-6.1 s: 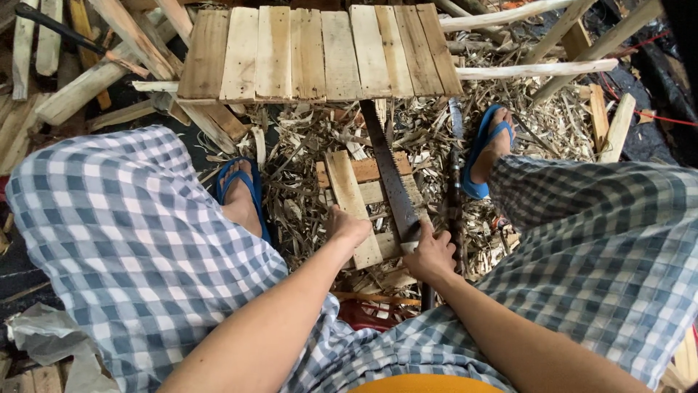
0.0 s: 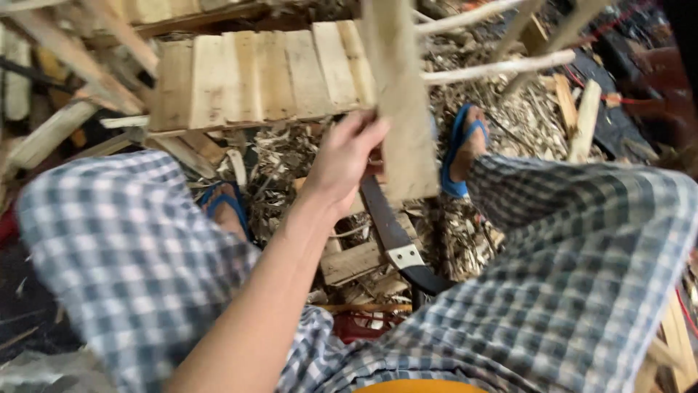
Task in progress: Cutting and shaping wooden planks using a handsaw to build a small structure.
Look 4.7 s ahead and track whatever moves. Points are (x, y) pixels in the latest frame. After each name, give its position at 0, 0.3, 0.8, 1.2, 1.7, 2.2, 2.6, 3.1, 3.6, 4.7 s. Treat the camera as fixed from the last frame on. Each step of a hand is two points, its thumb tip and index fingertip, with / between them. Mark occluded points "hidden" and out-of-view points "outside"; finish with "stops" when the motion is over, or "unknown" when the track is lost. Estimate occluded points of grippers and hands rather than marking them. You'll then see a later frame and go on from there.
short pale wooden plank: (397, 93) (381, 16) outside outside outside outside outside outside outside outside
left hand: (393, 121)/(393, 111) (358, 15)/(368, 5) (319, 0)/(336, 3) outside outside outside outside outside outside outside

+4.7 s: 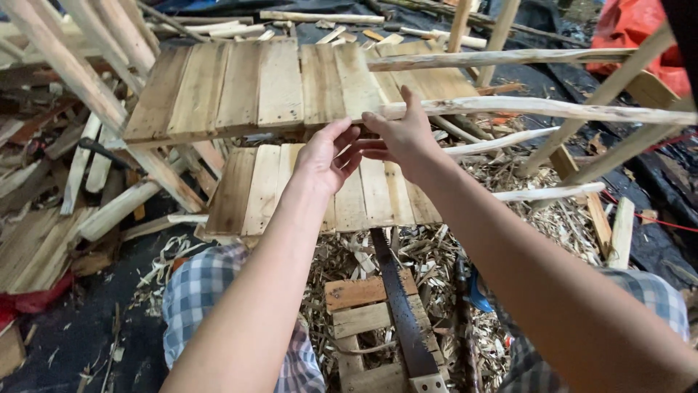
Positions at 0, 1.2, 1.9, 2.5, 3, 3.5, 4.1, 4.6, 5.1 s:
handsaw with black handle: (407, 326) (407, 326) (407, 326) (407, 326) (405, 327) (402, 330) (394, 336) (371, 334) (366, 361)
short pale wooden plank: (358, 81) (334, 80) stops
left hand: (348, 120)/(346, 127) (317, 307)/(323, 313) (306, 336)/(308, 340) (302, 352)/(291, 336) (318, 347)/(307, 338) (325, 345)/(315, 335) (327, 341)/(320, 331) stops
right hand: (367, 112)/(406, 88) (409, 373)/(406, 365) (410, 374)/(406, 369) (415, 350)/(412, 331) (410, 352)/(425, 329) (398, 373)/(422, 322) (390, 388)/(413, 326) (382, 386)/(394, 332) (405, 339)/(412, 315)

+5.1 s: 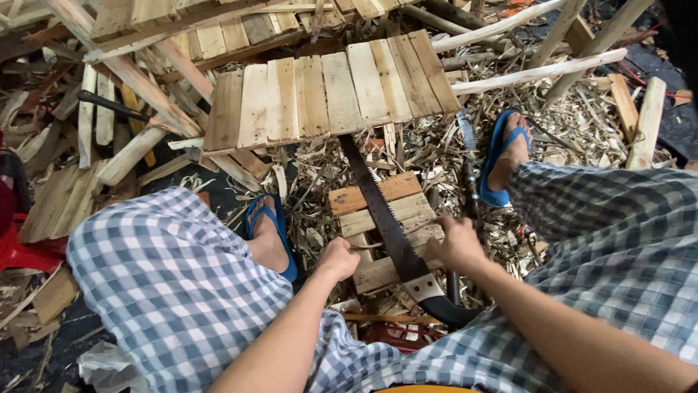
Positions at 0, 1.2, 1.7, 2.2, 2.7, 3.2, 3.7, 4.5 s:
left hand: (356, 255)/(348, 249) (350, 274)/(356, 277) (349, 276)/(351, 271) stops
right hand: (427, 245)/(434, 225) outside outside outside outside stops

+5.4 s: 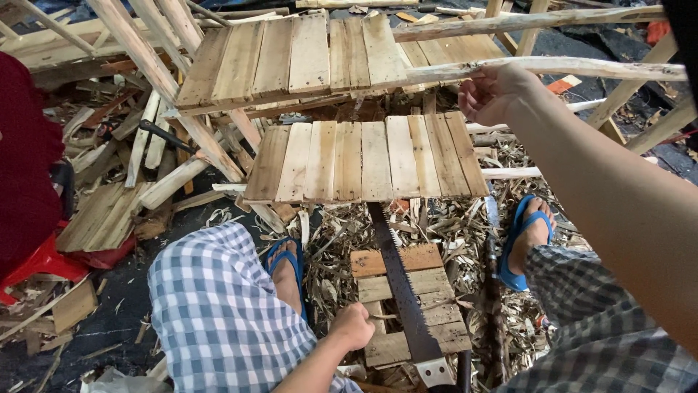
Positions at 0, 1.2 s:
left hand: (362, 329)/(367, 326) (367, 309)/(368, 298)
right hand: (481, 69)/(473, 74) (479, 240)/(473, 238)

